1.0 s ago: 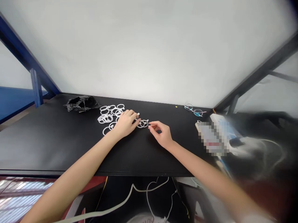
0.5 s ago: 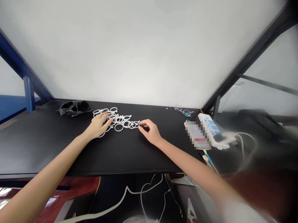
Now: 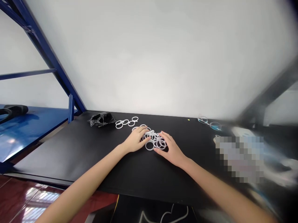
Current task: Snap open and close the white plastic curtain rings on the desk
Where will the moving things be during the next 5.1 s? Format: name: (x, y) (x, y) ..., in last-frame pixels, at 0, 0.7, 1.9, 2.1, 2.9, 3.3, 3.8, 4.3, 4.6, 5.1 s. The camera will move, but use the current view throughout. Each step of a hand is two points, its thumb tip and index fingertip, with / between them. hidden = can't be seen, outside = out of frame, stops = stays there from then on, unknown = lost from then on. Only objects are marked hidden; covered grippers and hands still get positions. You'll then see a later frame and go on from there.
bunch of white curtain rings: hidden hidden hidden hidden (143, 140) (143, 139) (141, 139) (118, 131) (118, 138) (135, 135)
left hand: (150, 138)/(151, 131) (145, 128)/(145, 124) (151, 140)/(149, 137) (148, 138)/(147, 139) (146, 133)/(150, 134) (148, 132)/(148, 131) (145, 131)/(140, 135) (128, 126)/(118, 127) (121, 136)/(117, 134) (138, 132)/(133, 135)
right hand: (156, 148)/(158, 134) (167, 137)/(167, 131) (161, 139)/(160, 138) (157, 136)/(156, 134) (154, 129)/(151, 131) (152, 133)/(152, 133) (147, 136)/(146, 137) (146, 141)/(147, 143) (148, 140)/(148, 143) (149, 130)/(151, 131)

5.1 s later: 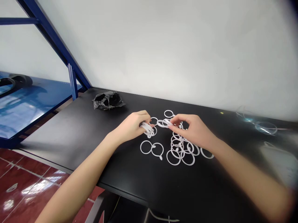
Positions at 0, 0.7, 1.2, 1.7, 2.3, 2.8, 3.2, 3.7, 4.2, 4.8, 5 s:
bunch of white curtain rings: (148, 129) (152, 134) (154, 136) (153, 139) (154, 137) (158, 137) (160, 139) (158, 137) (160, 148) (157, 141) (156, 144)
left hand: (153, 126)/(147, 129) (160, 128)/(160, 127) (162, 131)/(163, 124) (160, 124)/(166, 121) (170, 132)/(176, 129) (165, 133)/(169, 131) (167, 143)/(173, 132) (162, 133)/(171, 131) (169, 139)/(176, 141) (164, 140)/(165, 135) (163, 135)/(166, 140)
right hand: (170, 125)/(171, 127) (167, 133)/(166, 133) (166, 135)/(163, 134) (183, 126)/(188, 136) (152, 151)/(157, 137) (156, 150)/(163, 150) (155, 144)/(157, 154) (160, 137)/(162, 155) (165, 155)/(165, 175) (160, 139)/(163, 161) (162, 151)/(162, 170)

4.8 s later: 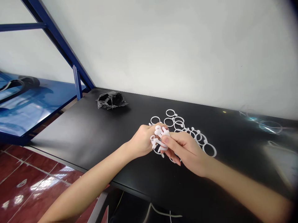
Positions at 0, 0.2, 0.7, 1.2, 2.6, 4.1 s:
bunch of white curtain rings: (160, 139) (158, 141) (143, 119) (126, 118) (121, 120) (121, 120)
bunch of white curtain rings: hidden hidden hidden hidden (148, 148) (157, 141)
left hand: (166, 138)/(167, 134) (165, 133)/(168, 139) (141, 119)/(140, 124) (125, 123)/(125, 119) (145, 141)/(153, 150) (168, 133)/(166, 131)
right hand: (162, 137)/(165, 158) (164, 148)/(164, 166) (169, 124)/(164, 121) (177, 113)/(172, 112) (179, 118)/(178, 120) (186, 114)/(186, 114)

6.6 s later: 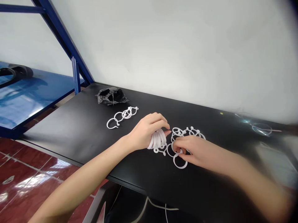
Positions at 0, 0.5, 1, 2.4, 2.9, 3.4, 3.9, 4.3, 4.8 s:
bunch of white curtain rings: (158, 141) (162, 151) (159, 135) (167, 137) (164, 138) (168, 139) (162, 141) (164, 139) (162, 148)
left hand: (171, 131)/(169, 131) (175, 143)/(183, 133) (172, 129)/(181, 117) (168, 140)/(177, 127) (169, 139)/(178, 126) (165, 144)/(177, 130) (162, 144)/(172, 133) (166, 138)/(173, 130) (174, 151)/(181, 137)
right hand: (182, 153)/(181, 158) (170, 138)/(173, 141) (165, 148)/(166, 133) (163, 156)/(163, 151) (160, 160)/(160, 149) (158, 146)/(162, 154) (157, 138)/(154, 152) (168, 135)/(168, 145) (172, 148)/(179, 166)

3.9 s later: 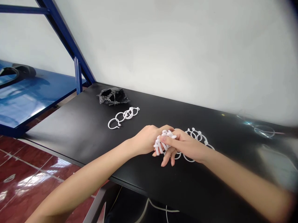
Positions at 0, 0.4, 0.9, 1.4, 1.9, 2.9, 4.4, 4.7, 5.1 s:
bunch of white curtain rings: (163, 142) (165, 140) (164, 149) (165, 144) (169, 137) (172, 143) (129, 124) stops
bunch of white curtain rings: hidden hidden hidden hidden hidden hidden (163, 148) (160, 146) (164, 136)
left hand: (163, 145)/(173, 134) (167, 140)/(174, 131) (175, 152)/(183, 139) (175, 147)/(180, 129) (162, 139)/(159, 145) (174, 143)/(179, 141) (161, 145)/(163, 140) (157, 141)/(160, 143) (172, 134)/(166, 132)
right hand: (159, 139)/(155, 153) (170, 137)/(169, 146) (174, 150)/(180, 168) (164, 166)/(168, 156) (165, 148)/(165, 153) (171, 148)/(167, 159) (183, 147)/(180, 140) (181, 140)/(176, 136) (183, 130)/(181, 123)

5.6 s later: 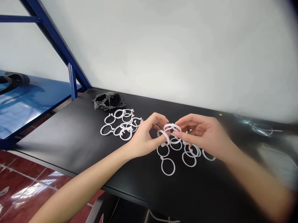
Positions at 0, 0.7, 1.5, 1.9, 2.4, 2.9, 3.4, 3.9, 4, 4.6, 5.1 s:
bunch of white curtain rings: (165, 134) (158, 145) (158, 145) (160, 146) (158, 144) (160, 149) (154, 142) (158, 140) (160, 141) (169, 141) (167, 149)
left hand: (170, 134)/(168, 126) (170, 135)/(164, 137) (169, 135)/(162, 139) (171, 137)/(173, 135) (168, 134)/(171, 135) (173, 141)/(174, 132) (165, 124)/(174, 124) (174, 133)/(185, 136) (176, 137)/(186, 131) (168, 144)/(177, 127) (179, 156)/(180, 139)
right hand: (175, 134)/(175, 128) (175, 135)/(174, 136) (168, 137)/(170, 140) (166, 139)/(173, 141) (169, 144)/(172, 148) (168, 141)/(176, 140) (171, 145)/(171, 136) (160, 150)/(165, 138) (160, 150)/(165, 142) (167, 158)/(165, 150) (166, 143)/(167, 160)

